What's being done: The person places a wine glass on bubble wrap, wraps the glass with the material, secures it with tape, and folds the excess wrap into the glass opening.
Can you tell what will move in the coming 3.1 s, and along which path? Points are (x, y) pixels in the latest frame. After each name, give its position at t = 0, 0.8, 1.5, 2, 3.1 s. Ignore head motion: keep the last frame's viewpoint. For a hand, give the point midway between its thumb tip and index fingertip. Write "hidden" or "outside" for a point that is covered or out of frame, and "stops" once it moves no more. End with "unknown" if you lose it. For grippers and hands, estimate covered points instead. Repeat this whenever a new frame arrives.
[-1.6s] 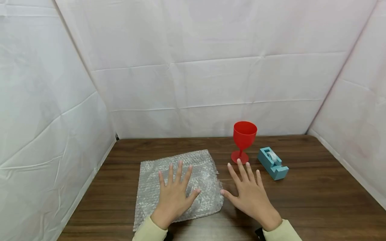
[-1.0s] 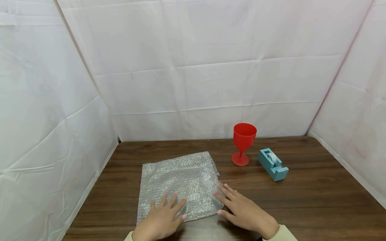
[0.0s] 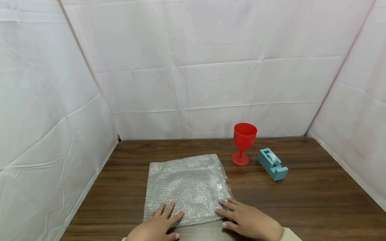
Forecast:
red plastic wine glass: (244, 143) (244, 143) (244, 143) (244, 143) (224, 132)
left hand: (185, 220) (186, 221) (192, 192) (203, 141) (215, 129)
right hand: (219, 215) (218, 216) (220, 185) (233, 139) (231, 129)

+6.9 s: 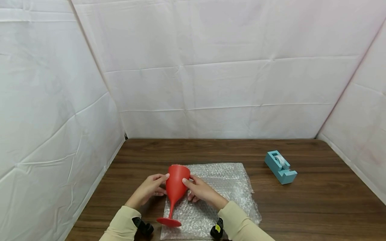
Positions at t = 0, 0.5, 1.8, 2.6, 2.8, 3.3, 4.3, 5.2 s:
red plastic wine glass: (176, 190) (176, 191) (179, 191) (183, 191) (184, 191) (188, 192) (190, 192) (192, 192)
left hand: (172, 175) (171, 176) (171, 172) (173, 172) (173, 172) (178, 173) (183, 175) (184, 175)
right hand: (186, 175) (187, 176) (192, 174) (196, 174) (197, 175) (202, 177) stops

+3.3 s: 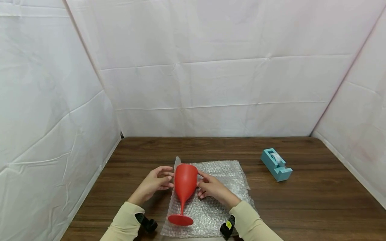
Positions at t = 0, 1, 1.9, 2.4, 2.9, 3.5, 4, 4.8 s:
red plastic wine glass: (185, 189) (186, 190) (188, 189) (191, 190) (194, 190) (197, 190) stops
left hand: (174, 171) (180, 173) (181, 173) (183, 172) (186, 171) (190, 171) (192, 172) (194, 171)
right hand: (198, 175) (200, 174) (200, 173) (203, 174) (206, 175) (209, 177) stops

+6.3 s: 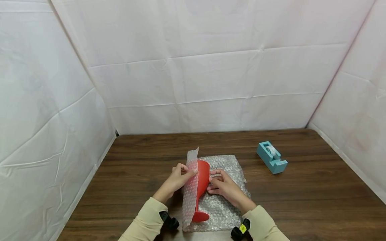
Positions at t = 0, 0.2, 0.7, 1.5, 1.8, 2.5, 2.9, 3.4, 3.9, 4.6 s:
red plastic wine glass: (200, 186) (200, 186) (202, 186) (204, 186) (204, 186) (204, 186) (205, 185) (206, 185) (207, 186) (209, 185)
left hand: (193, 170) (193, 170) (194, 168) (196, 170) (196, 169) (197, 168) (198, 167) (199, 167) (200, 167) (204, 166)
right hand: (211, 175) (211, 174) (212, 174) (214, 175) (214, 176) (215, 174) (216, 175) (216, 175) (217, 174) (220, 171)

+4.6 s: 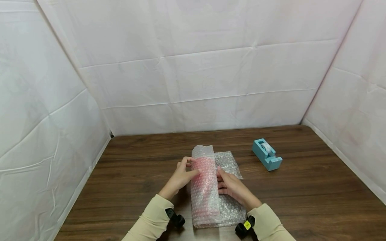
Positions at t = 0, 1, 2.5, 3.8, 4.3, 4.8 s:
red plastic wine glass: (205, 184) (208, 184) (213, 184) (216, 184) stops
clear bubble wrap sheet: (210, 189) (213, 189) (219, 188) stops
left hand: (199, 165) (203, 163) (206, 163) (208, 165) (209, 165) (211, 164)
right hand: (216, 169) (217, 173) (225, 174) (229, 173) stops

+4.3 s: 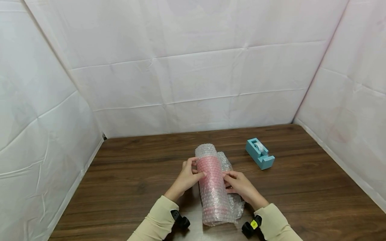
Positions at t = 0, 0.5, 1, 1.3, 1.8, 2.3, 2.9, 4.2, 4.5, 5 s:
red plastic wine glass: (211, 183) (212, 183) (215, 183) (217, 183) (218, 183) (219, 183) (222, 183) (216, 181) (213, 181) (208, 183)
clear bubble wrap sheet: (215, 187) (216, 187) (218, 186) (219, 187) (219, 186) (221, 186) (223, 186) (218, 184) (215, 184) (210, 186)
left hand: (204, 165) (205, 164) (210, 163) (213, 162) (214, 162) (212, 160) (216, 160) (209, 158) (204, 159) (198, 161)
right hand: (223, 173) (224, 172) (227, 172) (228, 169) (227, 169) (229, 169) (233, 171) (231, 172) (225, 171) (218, 169)

